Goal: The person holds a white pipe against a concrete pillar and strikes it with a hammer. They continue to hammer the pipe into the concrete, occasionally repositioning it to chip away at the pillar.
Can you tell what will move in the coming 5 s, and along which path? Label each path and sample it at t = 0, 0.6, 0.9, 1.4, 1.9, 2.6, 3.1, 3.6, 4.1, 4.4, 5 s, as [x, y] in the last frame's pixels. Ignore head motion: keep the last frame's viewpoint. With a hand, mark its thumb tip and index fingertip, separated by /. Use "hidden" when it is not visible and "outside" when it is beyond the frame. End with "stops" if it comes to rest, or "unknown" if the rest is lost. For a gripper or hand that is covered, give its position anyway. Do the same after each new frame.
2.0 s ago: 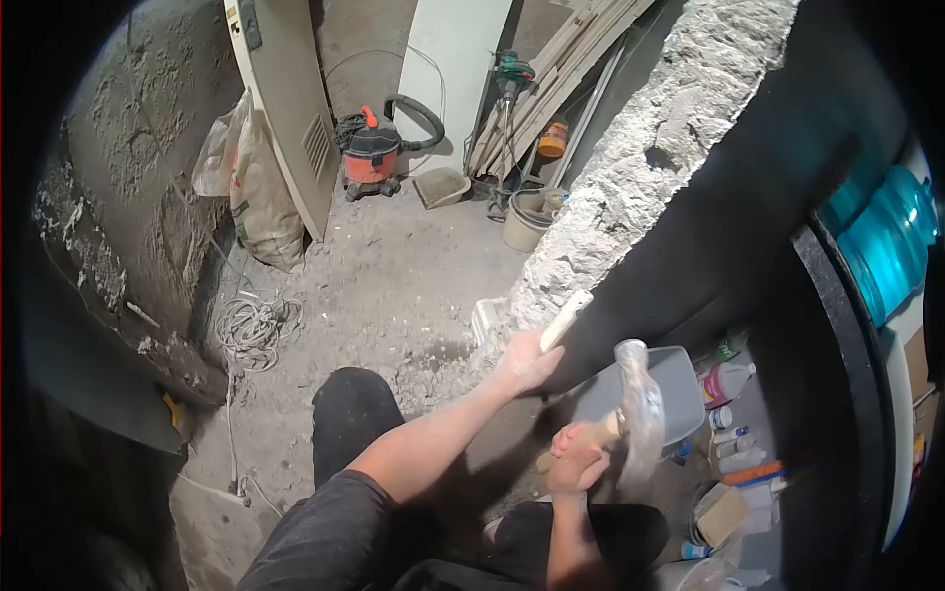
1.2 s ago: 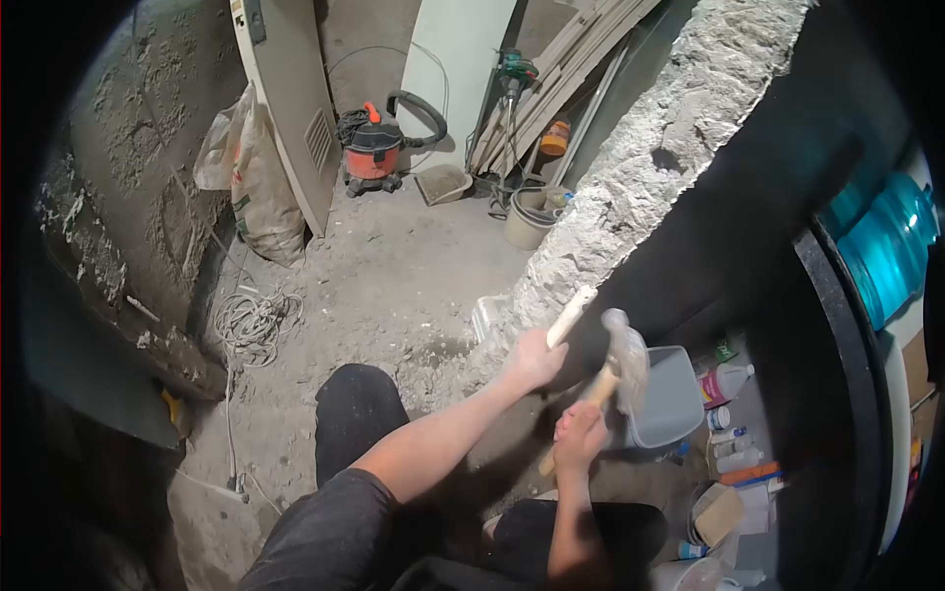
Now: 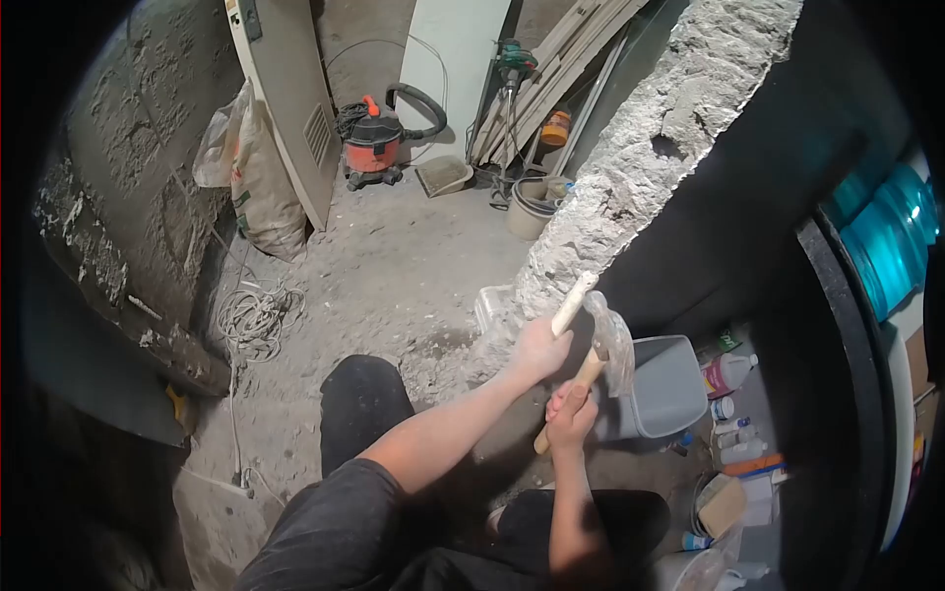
white pipe with a nail through its tip: [571, 304] [572, 305] [571, 304] [569, 304] [572, 339] [556, 316] [550, 313] [560, 313] stops
claw hammer with a wooden handle: [589, 371] [644, 413] [597, 362] [608, 371] [626, 402] [590, 439] [569, 389] [593, 403] [608, 439] [617, 427] [595, 392]
left hand: [570, 334]/[560, 331] [573, 332]/[561, 331] [571, 331]/[562, 330] [565, 330]/[557, 328] [558, 356]/[555, 349] [545, 338]/[539, 331] [545, 336]/[540, 332] [562, 341]/[552, 342] [561, 339]/[551, 340] [565, 338]/[556, 341] [569, 337]/[561, 341]
right hand: [584, 387]/[562, 398] [636, 430]/[599, 404] [589, 383]/[566, 396] [600, 392]/[569, 398] [617, 421]/[582, 412] [564, 399]/[558, 403] [555, 381]/[553, 386] [577, 390]/[576, 393] [586, 395]/[575, 407] [587, 394]/[584, 400] [577, 380]/[575, 385]

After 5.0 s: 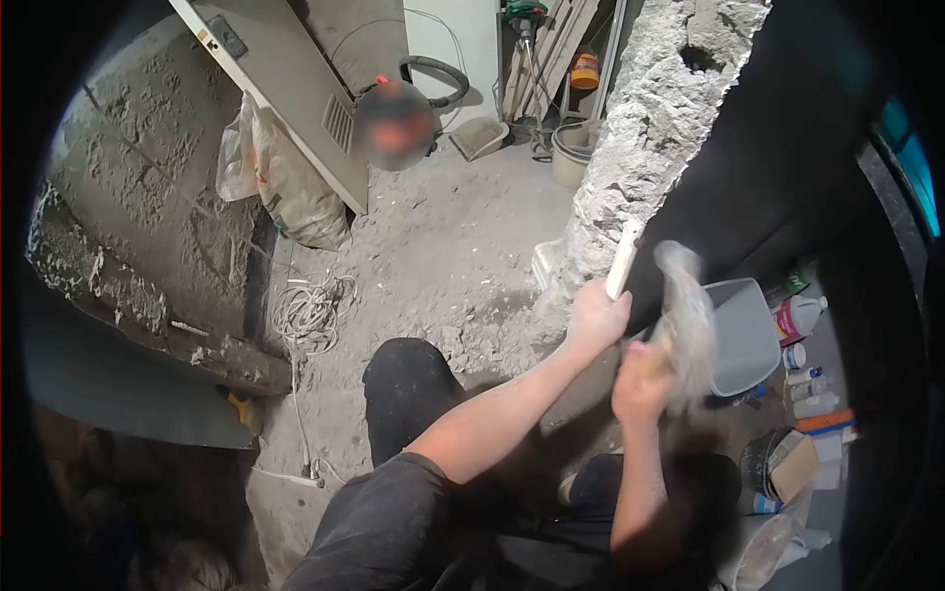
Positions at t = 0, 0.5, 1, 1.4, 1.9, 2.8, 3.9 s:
white pipe with a nail through its tip: [622, 262] [621, 261] [619, 259] [624, 257] [614, 264] [614, 259] [630, 305]
claw hammer with a wooden handle: [660, 355] [648, 326] [651, 329] [677, 363] [639, 324] [654, 347] [659, 341]
left hand: [627, 292]/[619, 297] [626, 293]/[616, 302] [624, 294]/[618, 303] [627, 293]/[619, 301] [622, 293]/[618, 303] [612, 291]/[609, 293] [621, 324]/[616, 303]
right hand: [639, 343]/[637, 348] [621, 344]/[625, 353] [630, 344]/[635, 353] [645, 348]/[641, 352] [625, 340]/[627, 347] [623, 347]/[624, 352] [634, 365]/[637, 369]

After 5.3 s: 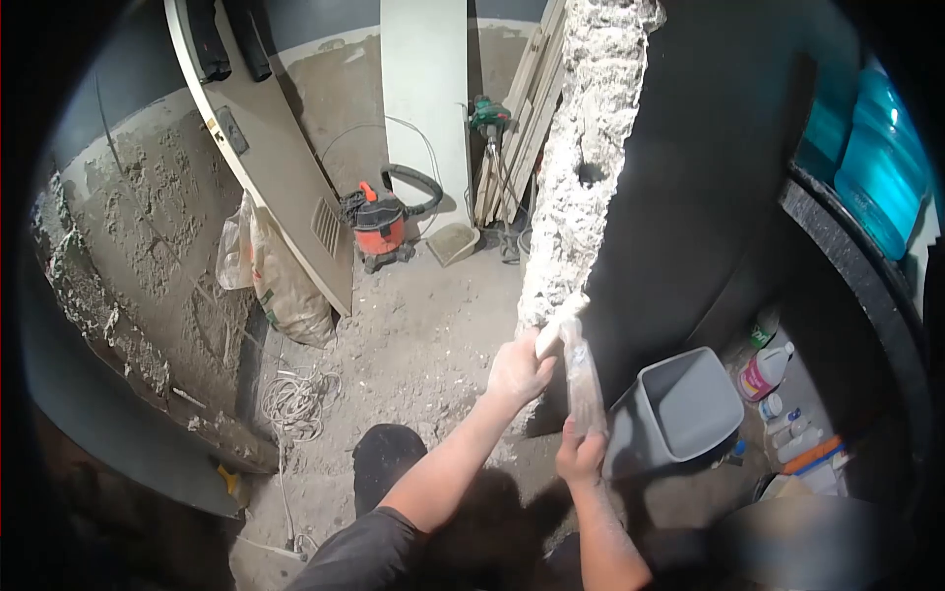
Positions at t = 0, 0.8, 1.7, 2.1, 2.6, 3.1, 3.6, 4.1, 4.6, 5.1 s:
white pipe with a nail through its tip: [554, 334] [558, 323] [558, 321] [555, 323] [556, 321] [538, 322] [551, 332] [545, 333] [555, 336] [555, 338]
claw hammer with a wooden handle: [580, 412] [588, 388] [596, 390] [646, 413] [590, 380] [598, 400] [615, 416] [580, 403] [625, 438] [585, 413]
right hand: [571, 423]/[574, 424] [578, 413]/[570, 417] [589, 413]/[564, 425] [638, 441]/[603, 421] [586, 407]/[561, 423] [592, 426]/[561, 426] [610, 444]/[577, 426] [572, 425]/[553, 430] [613, 462]/[582, 433] [568, 431]/[557, 437]

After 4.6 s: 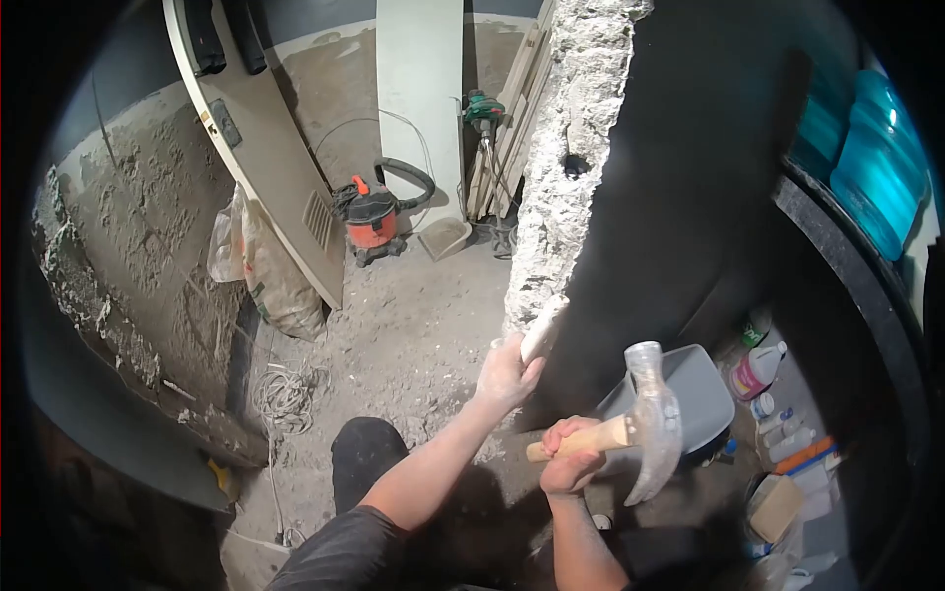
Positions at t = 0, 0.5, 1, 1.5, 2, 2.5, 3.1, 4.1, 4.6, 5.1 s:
white pipe with a nail through its tip: [540, 329] [540, 332] [540, 330] [546, 328] [528, 332] [537, 352] [547, 328] [551, 326] stops
claw hammer with a wooden handle: [608, 434] [570, 409] [574, 437] [564, 400] [560, 391] [618, 410] [566, 435] [566, 429] [570, 388] [594, 438]
right hand: [595, 458]/[565, 428] [552, 426]/[542, 432] [544, 437]/[539, 448] [553, 432]/[544, 433] [554, 418]/[543, 434] [612, 438]/[577, 424] [544, 436]/[546, 424] [551, 428]/[543, 434] [560, 412]/[546, 421] [570, 455]/[561, 426]

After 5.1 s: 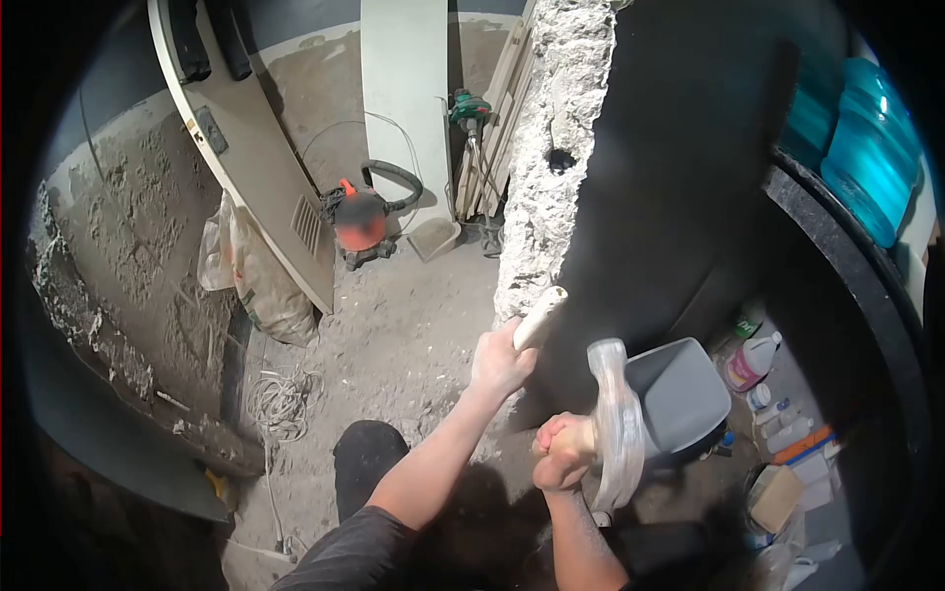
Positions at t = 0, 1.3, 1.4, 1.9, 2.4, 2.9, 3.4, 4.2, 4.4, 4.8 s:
white pipe with a nail through its tip: [537, 319] [500, 277] [503, 268] [507, 267] [498, 273] [479, 282] [502, 274] stops
claw hammer with a wooden handle: [588, 437] [584, 365] [597, 350] [605, 303] [625, 329] [617, 333] [611, 329] [593, 312] [577, 321] [570, 308]
left hand: [530, 343]/[527, 336] [486, 291]/[483, 307] [484, 279]/[479, 296] [493, 279]/[479, 284] [480, 289]/[474, 293] [463, 302]/[470, 310] [484, 280]/[486, 300] [497, 283]/[481, 293] [498, 289]/[484, 304] [499, 288]/[480, 308]
right hand: [564, 455]/[554, 426] [576, 412]/[563, 410] [588, 409]/[569, 409] [594, 367]/[606, 372] [581, 390]/[597, 380] [587, 392]/[587, 390] [595, 392]/[606, 408] [578, 364]/[593, 383] [580, 369]/[598, 386] [581, 349]/[602, 361]

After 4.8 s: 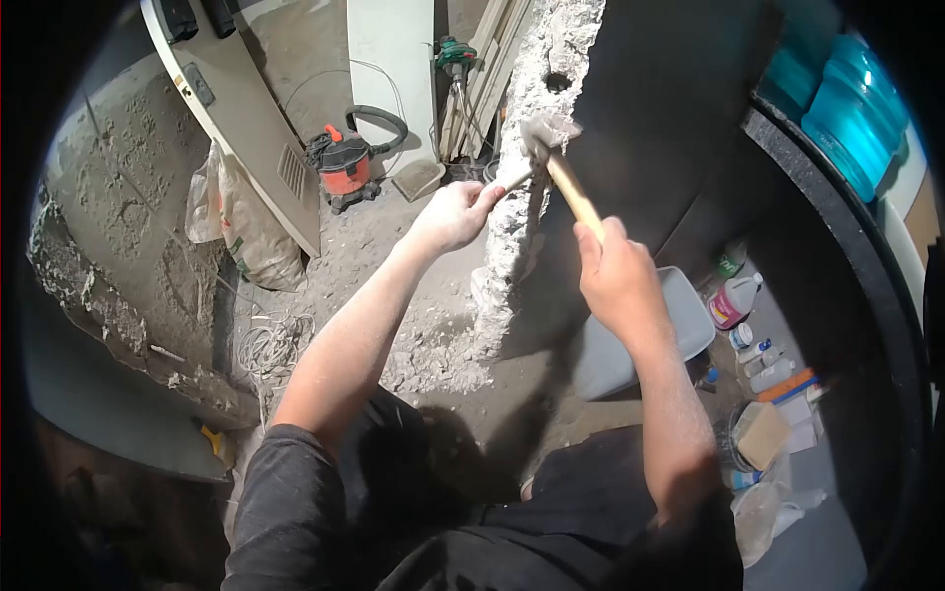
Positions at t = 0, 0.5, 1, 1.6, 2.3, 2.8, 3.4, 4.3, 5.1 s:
white pipe with a nail through its tip: [509, 179] [506, 183] [558, 148] [574, 134] [510, 263] [510, 247] [515, 243] stops
claw hammer with a wooden handle: [571, 192] [576, 236] [634, 267] [629, 227] [595, 276] [596, 293] [559, 309] [559, 302] [553, 286]
left hand: [502, 188]/[482, 210] [489, 201]/[499, 223] [542, 180]/[534, 152] [526, 160]/[530, 126] [484, 279]/[485, 262] [489, 265]/[486, 253] [501, 265]/[494, 254] [497, 263]/[494, 253] [507, 262]/[507, 256]
right hand: [583, 226]/[601, 242] [583, 279]/[593, 288] [624, 300]/[610, 306] [620, 252]/[596, 264] [580, 300]/[598, 318] [572, 315]/[579, 326] [545, 326]/[551, 337] [539, 322]/[549, 329] [539, 304]/[553, 314]

